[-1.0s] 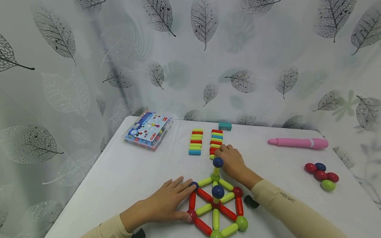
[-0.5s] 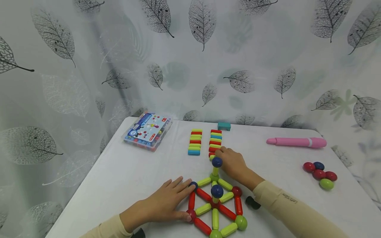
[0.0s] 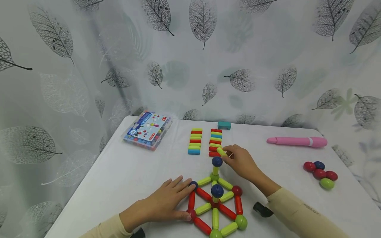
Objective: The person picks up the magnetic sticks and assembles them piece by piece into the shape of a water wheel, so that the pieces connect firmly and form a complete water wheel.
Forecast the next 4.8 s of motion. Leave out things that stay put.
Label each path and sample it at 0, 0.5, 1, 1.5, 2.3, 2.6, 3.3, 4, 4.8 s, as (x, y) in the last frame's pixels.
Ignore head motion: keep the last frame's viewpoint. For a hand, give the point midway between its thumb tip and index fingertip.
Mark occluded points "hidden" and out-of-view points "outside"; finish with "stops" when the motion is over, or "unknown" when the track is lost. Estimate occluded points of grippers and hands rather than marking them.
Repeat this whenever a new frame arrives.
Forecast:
yellow-green magnetic stick: (222, 153) (224, 166) (217, 173) stops
right hand: (224, 155) (225, 166) (218, 173) (217, 174) (227, 170) (230, 176) (231, 186) (228, 181) (228, 205)

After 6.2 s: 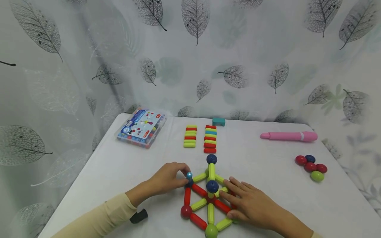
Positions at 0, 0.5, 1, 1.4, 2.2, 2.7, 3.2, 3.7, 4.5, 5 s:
yellow-green magnetic stick: (189, 145) (189, 145) (189, 145) (192, 146) (190, 152) (199, 174) (201, 181) stops
left hand: (191, 179) (188, 167) (192, 146) (192, 146) (191, 154) (197, 174) (200, 183) stops

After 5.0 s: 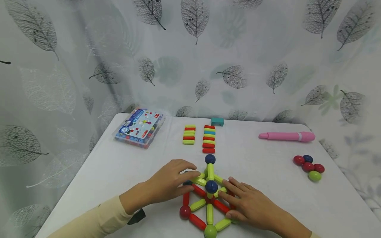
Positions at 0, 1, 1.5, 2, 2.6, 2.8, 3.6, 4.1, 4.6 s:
red magnetic ball: (298, 160) (298, 160) (298, 160) (298, 160) hidden hidden (289, 155) (240, 140) (201, 151)
left hand: (198, 183) (187, 188) (188, 192) (190, 203) (189, 205) unknown

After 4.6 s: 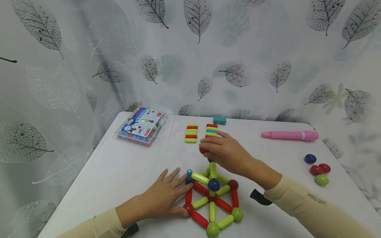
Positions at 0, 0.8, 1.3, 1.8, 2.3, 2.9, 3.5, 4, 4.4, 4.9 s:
red magnetic ball: (204, 149) (186, 168) (187, 169) stops
right hand: (204, 153) (186, 171) (186, 174) (187, 174) (211, 167) (245, 161) (214, 150) stops

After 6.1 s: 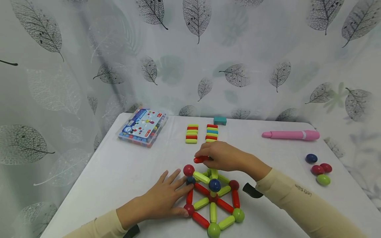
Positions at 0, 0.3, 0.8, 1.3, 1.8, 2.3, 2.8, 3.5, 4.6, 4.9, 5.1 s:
red magnetic stick: (201, 159) (201, 163) (200, 164) (194, 178) stops
right hand: (201, 162) (201, 165) (201, 166) (222, 160) (237, 174) (237, 187) (231, 180) (218, 163) (214, 150) stops

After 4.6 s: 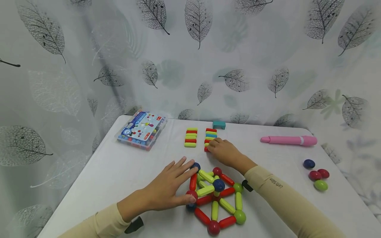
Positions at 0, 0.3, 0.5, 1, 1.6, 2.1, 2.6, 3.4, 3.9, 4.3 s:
red magnetic stick: (207, 149) (207, 151) (207, 151) (214, 153) (219, 164) stops
right hand: (213, 154) (212, 154) (211, 155) (214, 156) (220, 167) (220, 166) (215, 146) (212, 148) stops

